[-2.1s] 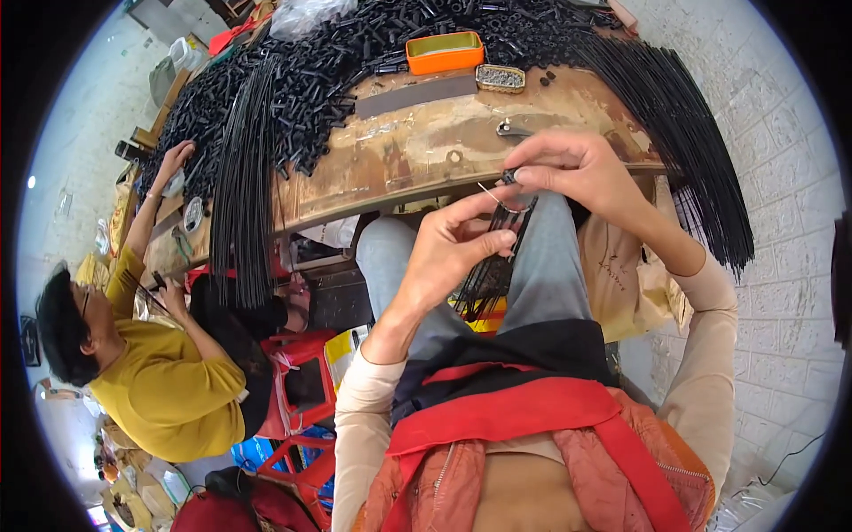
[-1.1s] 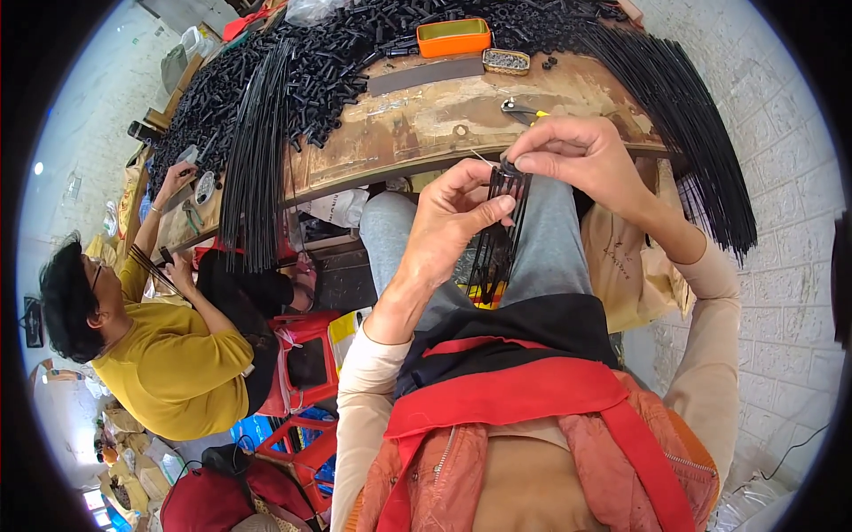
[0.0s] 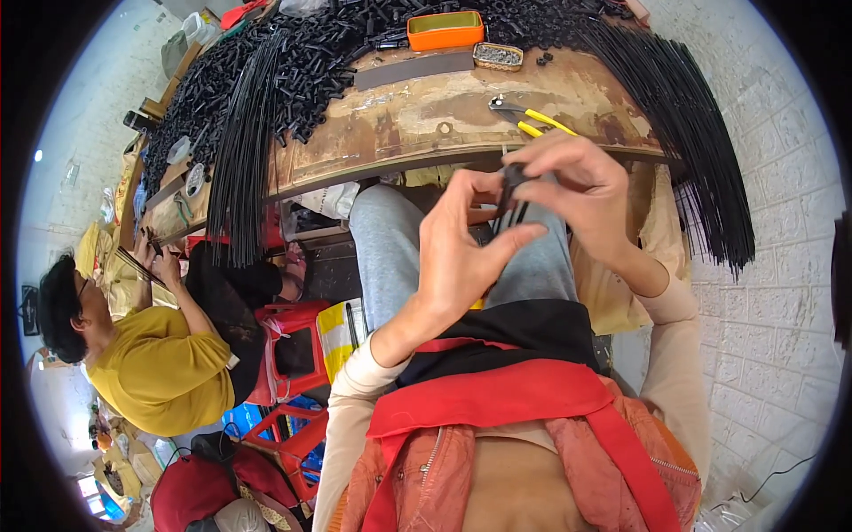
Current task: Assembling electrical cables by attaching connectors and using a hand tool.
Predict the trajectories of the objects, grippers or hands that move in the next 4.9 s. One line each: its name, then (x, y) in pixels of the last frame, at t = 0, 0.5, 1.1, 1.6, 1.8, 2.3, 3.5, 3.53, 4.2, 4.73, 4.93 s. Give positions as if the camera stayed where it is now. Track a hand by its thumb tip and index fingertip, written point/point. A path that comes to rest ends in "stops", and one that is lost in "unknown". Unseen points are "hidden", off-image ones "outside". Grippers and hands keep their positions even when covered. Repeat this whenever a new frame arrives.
black rib bundle with wired plastic hub: (507, 213) (454, 213) (444, 201) (434, 201) (391, 158) (409, 169) (421, 216) (421, 215) (422, 212) (410, 224) (416, 231)
yellow-handled pliers: (528, 118) (528, 118) (528, 118) (528, 118) (528, 118) (527, 122) (471, 242) (471, 240) (478, 216) (480, 253) (483, 251)
left hand: (522, 210)/(496, 192) (463, 181)/(426, 138) (438, 157)/(435, 127) (426, 161)/(417, 133) (406, 158)/(399, 134) (426, 171)/(434, 161) (449, 226)/(447, 213) (448, 225)/(446, 213) (446, 227)/(456, 199) (429, 233)/(444, 200) (441, 245)/(456, 216)
right hand: (524, 198)/(528, 170) (465, 229)/(462, 222) (446, 217)/(448, 216) (444, 220)/(453, 215) (502, 167)/(509, 156) (532, 144)/(525, 149) (500, 247)/(480, 215) (498, 247)/(479, 215) (524, 251)/(515, 210) (526, 276)/(511, 241) (528, 279)/(516, 242)

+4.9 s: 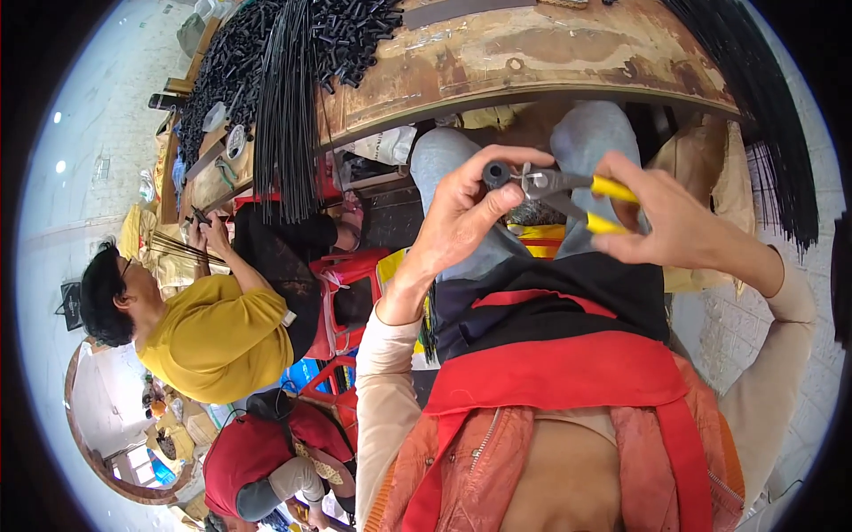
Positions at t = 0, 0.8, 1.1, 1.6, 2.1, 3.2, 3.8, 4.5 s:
black rib bundle with wired plastic hub: (497, 176) (489, 176) (483, 172) (493, 175) (465, 150) (473, 151) (493, 146) (557, 170)
yellow-handled pliers: (586, 201) (585, 211) (570, 170) (575, 193) (569, 38) outside (579, 23) (646, 148)
left hand: (529, 192)/(539, 159) (513, 194)/(532, 155) (520, 188)/(518, 150) (525, 193)/(526, 174) (432, 127)/(446, 88) (480, 152)/(498, 121) (499, 143)/(517, 113) (550, 138)/(586, 132)
right hand: (615, 233)/(601, 191) (617, 268)/(595, 245) (595, 184)/(570, 137) (582, 206)/(595, 198) (588, 52)/(582, 37) outside (559, 52)/(551, 56) (598, 159)/(597, 142)

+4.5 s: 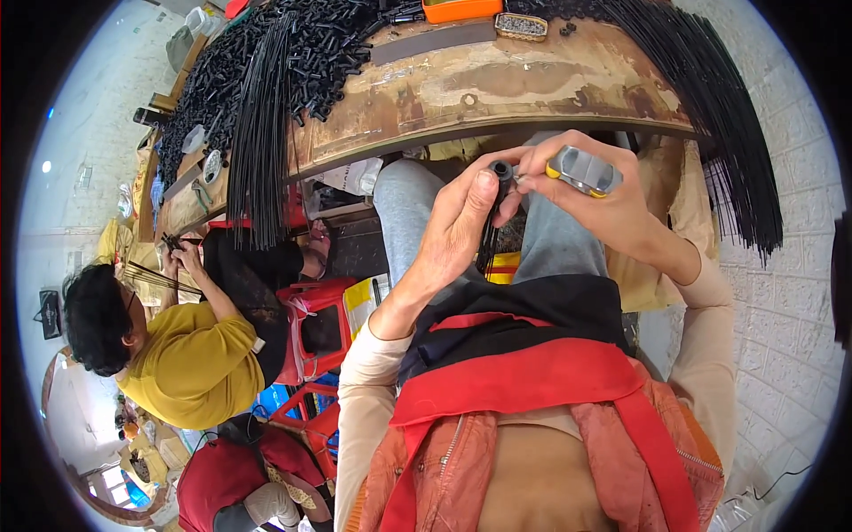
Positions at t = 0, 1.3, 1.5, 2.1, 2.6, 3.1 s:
black rib bundle with wired plastic hub: (497, 199) (483, 205) (462, 195) (463, 198) (470, 197) (370, 227)
yellow-handled pliers: (583, 173) (567, 207) (535, 139) (548, 210) (560, 209) (503, 162)
left hand: (486, 171)/(528, 162) (479, 176)/(511, 134) (440, 164)/(480, 129) (448, 181)/(485, 191) (458, 185)/(501, 190) (282, 164)/(363, 104)
right hand: (537, 187)/(536, 171) (524, 191)/(519, 179) (528, 179)/(536, 174) (546, 213)/(539, 223) (563, 237)/(567, 236) (508, 194)/(504, 159)

